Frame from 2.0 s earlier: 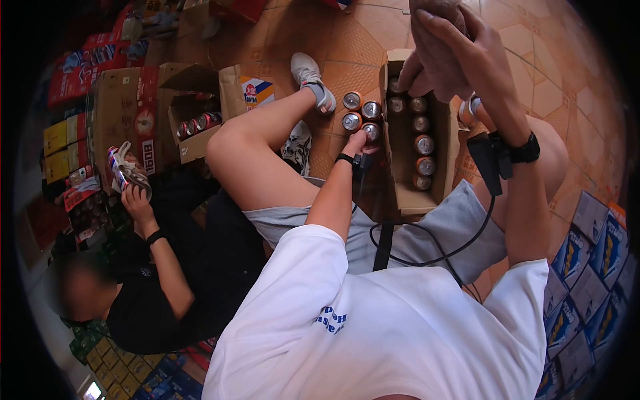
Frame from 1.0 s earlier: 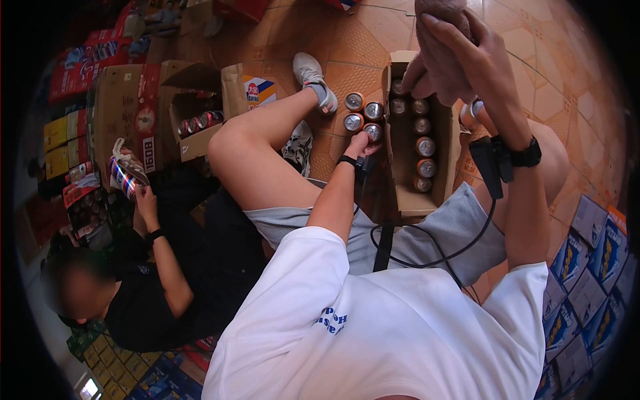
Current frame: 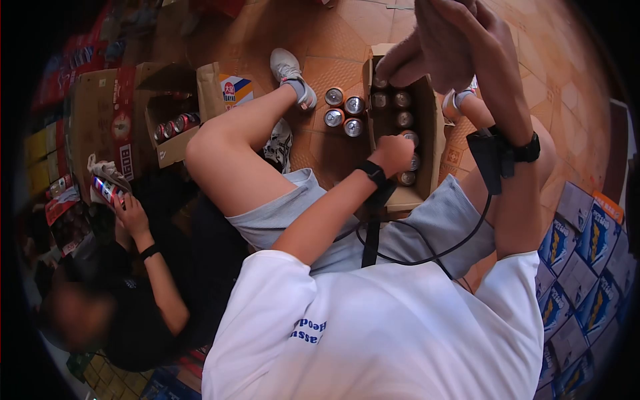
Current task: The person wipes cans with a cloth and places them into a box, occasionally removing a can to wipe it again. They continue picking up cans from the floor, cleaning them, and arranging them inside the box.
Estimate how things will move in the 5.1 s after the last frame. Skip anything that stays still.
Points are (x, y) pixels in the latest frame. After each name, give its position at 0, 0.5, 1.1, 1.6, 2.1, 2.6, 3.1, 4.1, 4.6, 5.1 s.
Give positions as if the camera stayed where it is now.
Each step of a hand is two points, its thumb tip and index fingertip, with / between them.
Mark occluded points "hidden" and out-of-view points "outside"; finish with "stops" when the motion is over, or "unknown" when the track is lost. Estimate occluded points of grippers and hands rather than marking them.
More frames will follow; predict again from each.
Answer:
pinkish-brown cloth: (438, 48) (482, 61) (457, 56) (380, 47) (396, 54) (408, 35) (399, 10) (383, 5) (384, 49) (397, 35)
orange soda can: (410, 139) (410, 139) (394, 115) (340, 53) (365, 73) (382, 56) (360, 46) (356, 45) (341, 42) (363, 31)
left hand: (402, 163)/(403, 151) (411, 144)/(413, 140) (387, 117)/(391, 75) (304, 7)/(328, 9) (330, 20)/(364, 29) outside outside outside outside outside/(367, 4)
right hand: outside (484, 6)/outside outside (376, 29)/(353, 42) (397, 30)/(371, 46) (412, 13)/(380, 25) (388, 15)/(381, 14) outside/(365, 13) (393, 5)/(350, 15) outside/(373, 10)

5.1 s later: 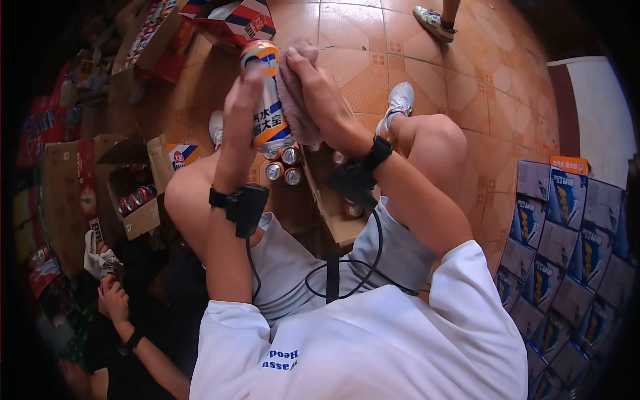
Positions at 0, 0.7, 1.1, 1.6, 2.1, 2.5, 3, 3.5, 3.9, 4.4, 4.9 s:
pinkish-brown cloth: (296, 92) (294, 102) (306, 86) (306, 59) (279, 114) (285, 100) (289, 105) (319, 80) (326, 90) (343, 90) (339, 91)
orange soda can: (266, 97) (250, 99) (271, 94) (271, 91) (234, 92) (243, 92) (245, 93) (241, 97) (249, 122) (240, 140) (252, 160)
left hand: (250, 66)/(268, 69) (221, 79)/(262, 69) (246, 73)/(266, 69) (259, 78)/(281, 71) (198, 83)/(243, 60) (207, 82)/(248, 64) (210, 84)/(250, 68) (267, 99)/(229, 78) (265, 122)/(236, 107) (250, 142)/(224, 134) (253, 161)/(237, 150)
right hand: (297, 52)/(275, 73) (289, 59)/(268, 76) (299, 48)/(282, 64) (296, 43)/(287, 55) (263, 85)/(255, 93) (268, 77)/(261, 89) (270, 73)/(264, 83) (312, 21)/(304, 29) (323, 22)/(316, 23) (342, 25)/(335, 25) (332, 31)/(328, 32)

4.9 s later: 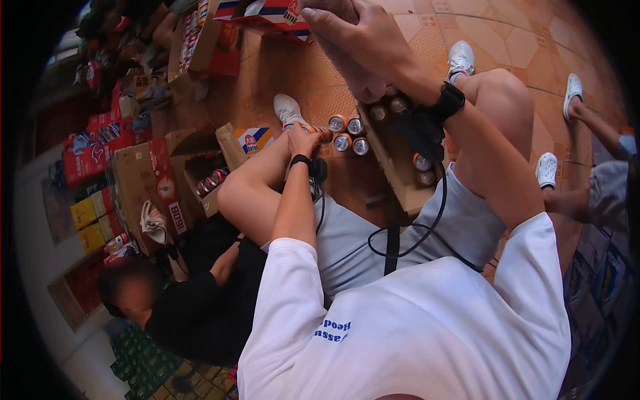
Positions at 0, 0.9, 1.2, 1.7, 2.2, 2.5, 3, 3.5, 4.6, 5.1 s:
pinkish-brown cloth: (350, 55) (345, 61) (346, 63) (344, 55) (343, 56) (343, 57) (343, 56) (341, 56) (364, 59) (367, 52)
left hand: (318, 134)/(302, 127) (330, 136)/(317, 132) (330, 136)/(318, 130) (323, 136)/(308, 129) (327, 138)/(311, 130) (329, 137)/(311, 129) (331, 137)/(313, 130) (331, 137)/(314, 129) (420, 159)/(419, 148) (424, 171)/(419, 149)
right hand: (314, 4)/(324, 5) (315, 22)/(326, 11) (315, 25)/(326, 19) (314, 24)/(323, 14) (313, 22)/(324, 15) (312, 23)/(325, 14) (311, 24)/(326, 20) (310, 24)/(324, 21) (332, 0)/(333, 2) (335, 1)/outside

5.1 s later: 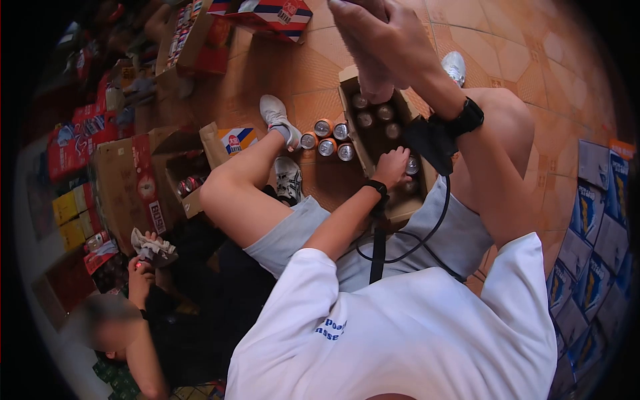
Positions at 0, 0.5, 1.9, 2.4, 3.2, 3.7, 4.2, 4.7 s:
pinkish-brown cloth: (368, 58) (356, 39) (320, 77) (324, 71) (310, 55) (331, 37) (311, 88) (333, 33)
orange soda can: (410, 164) (304, 176) (203, 110) (220, 104) (142, 111) (209, 76) (197, 74) (233, 56)
left hand: (409, 179)/(406, 158) (334, 112)/(342, 92) (233, 58)/(270, 49) (258, 51)/(290, 45) (233, 62)/(276, 40) (290, 47)/(298, 40) (230, 59)/(265, 40) (272, 47)/(296, 42)
right hand: (342, 3)/(346, 1) (336, 21)/(339, 37) (302, 59)/(299, 68) (307, 34)/(293, 49) (290, 39)/(284, 52) (316, 26)/(318, 34) (289, 54)/(286, 60) (315, 24)/(316, 40)

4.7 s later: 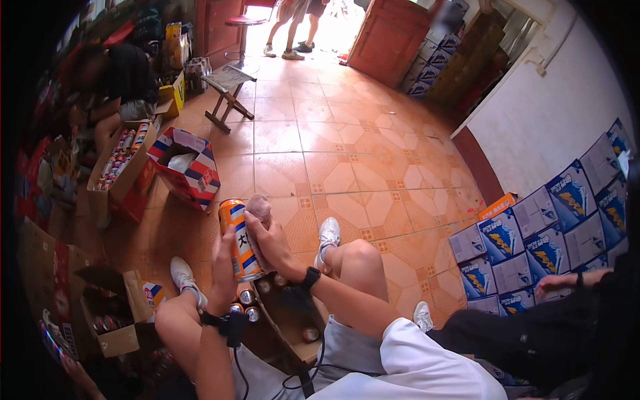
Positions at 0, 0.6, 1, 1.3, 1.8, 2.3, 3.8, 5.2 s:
pinkish-brown cloth: (259, 220) (260, 230) (256, 218) (264, 212) (251, 248) (257, 227) (278, 234) (286, 243)
orange soda can: (241, 240) (241, 243) (242, 242) (252, 248) (225, 246) (211, 256) (215, 289) (219, 288)
left hand: (224, 226)/(235, 224) (217, 236)/(235, 229) (240, 232)/(239, 224) (246, 239)/(245, 230) (206, 236)/(226, 229) (218, 239)/(195, 234) (220, 288)/(208, 279) (223, 282)/(208, 276)
right hand: (250, 213)/(245, 223) (250, 217)/(240, 225) (246, 223)/(254, 216) (255, 206)/(252, 214) (239, 230)/(233, 228) (245, 224)/(252, 216) (270, 237)/(272, 225) (274, 229)/(275, 222)

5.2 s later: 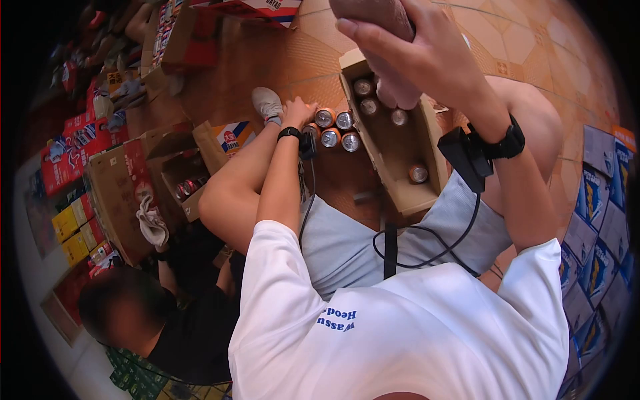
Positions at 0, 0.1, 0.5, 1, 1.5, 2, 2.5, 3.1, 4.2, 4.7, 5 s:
pinkish-brown cloth: (385, 50) (407, 63) (425, 66) (423, 55) (386, 48) (382, 49) (342, 75) (311, 72) (318, 90) (307, 84) (320, 110)
orange soda can: (417, 174) (417, 174) (417, 174) (416, 174) (418, 171) (402, 154) (273, 78) (248, 78) (252, 66) (242, 74) (260, 79)
left hand: (314, 106)/(297, 100) (316, 92)/(300, 88) (407, 158)/(402, 151) (418, 175)/(418, 169) (416, 177)/(413, 172) (405, 173)/(389, 153) (239, 60)/(274, 43) (205, 39)/(250, 15) (243, 40)/(264, 22) (226, 47)/(255, 21) (213, 59)/(257, 27)
right hand: (352, 21)/(361, 13) (368, 8)/outside outside/(391, 1) outside (358, 5)/(369, 8) (345, 6)/(361, 11) (306, 27)/(306, 35) (269, 39)/(274, 37) (287, 31)/(284, 38) (274, 36)/(264, 39) (277, 21)/(263, 28)

